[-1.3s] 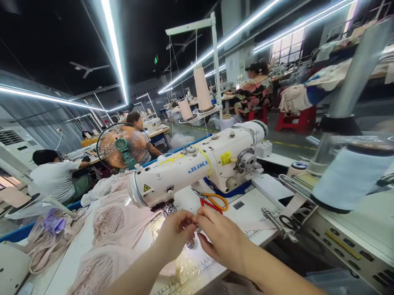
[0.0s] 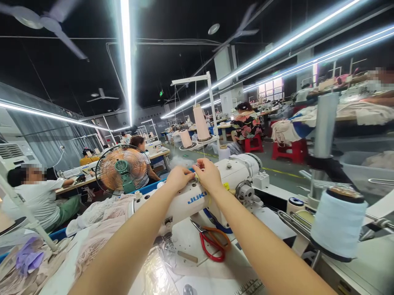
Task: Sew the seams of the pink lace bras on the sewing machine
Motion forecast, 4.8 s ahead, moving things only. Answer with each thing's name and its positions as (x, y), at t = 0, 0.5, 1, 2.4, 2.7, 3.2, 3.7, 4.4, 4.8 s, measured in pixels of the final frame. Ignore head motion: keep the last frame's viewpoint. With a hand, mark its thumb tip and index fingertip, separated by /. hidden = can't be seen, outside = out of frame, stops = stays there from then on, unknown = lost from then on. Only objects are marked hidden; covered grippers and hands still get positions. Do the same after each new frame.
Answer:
left hand: (193, 175)/(193, 178) (196, 184)/(201, 173) (181, 187)/(185, 188) (180, 186)/(183, 189) stops
right hand: (193, 164)/(196, 163) (195, 178)/(198, 173) (204, 180)/(210, 185) (192, 179)/(196, 177) (190, 182)/(194, 181) (192, 179)/(196, 177) (188, 179)/(192, 177) (190, 180)/(193, 178) (192, 181)/(195, 178)

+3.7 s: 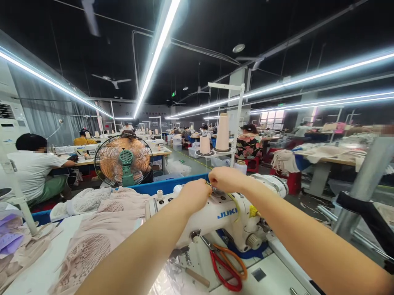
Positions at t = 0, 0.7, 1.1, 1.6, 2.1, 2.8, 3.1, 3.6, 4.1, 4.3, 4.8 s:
red and orange scissors: (225, 264) (225, 264) (225, 264) (225, 264) (225, 264) (265, 288) (251, 245) (251, 288) (237, 271) stops
left hand: (207, 194)/(208, 197) (207, 194)/(208, 197) (208, 194)/(208, 198) (206, 192)/(207, 197) (207, 191)/(209, 195) (208, 186)/(209, 189) (209, 185)/(209, 189) (206, 177)/(209, 180) outside outside outside
right hand: (217, 187)/(220, 185) (219, 188)/(221, 186) (220, 190)/(224, 187) (209, 186)/(208, 185) (245, 191)/(231, 184) (258, 289)/(256, 289) (250, 214)/(233, 245) (249, 293)/outside outside outside outside

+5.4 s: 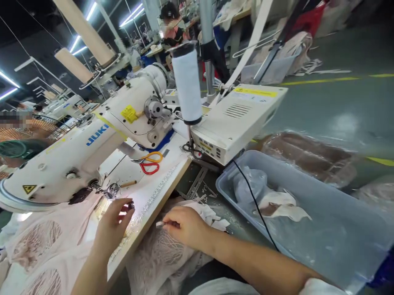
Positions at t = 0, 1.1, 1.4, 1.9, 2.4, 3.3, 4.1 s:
metal bobbin case: (130, 206) outside outside outside outside outside outside
left hand: (135, 210)/(134, 204) outside outside outside outside/(146, 292) outside outside
right hand: (165, 230)/(163, 229) outside outside outside outside outside (146, 292)/outside

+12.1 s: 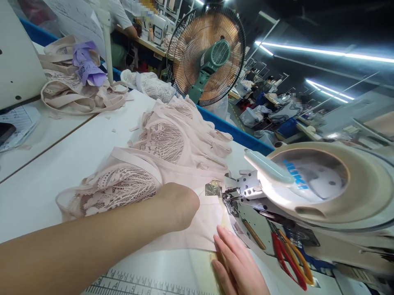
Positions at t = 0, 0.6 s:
left hand: (182, 214)/(184, 218) (209, 231)/(204, 230)
right hand: (216, 263)/(214, 237) (224, 291)/(218, 260)

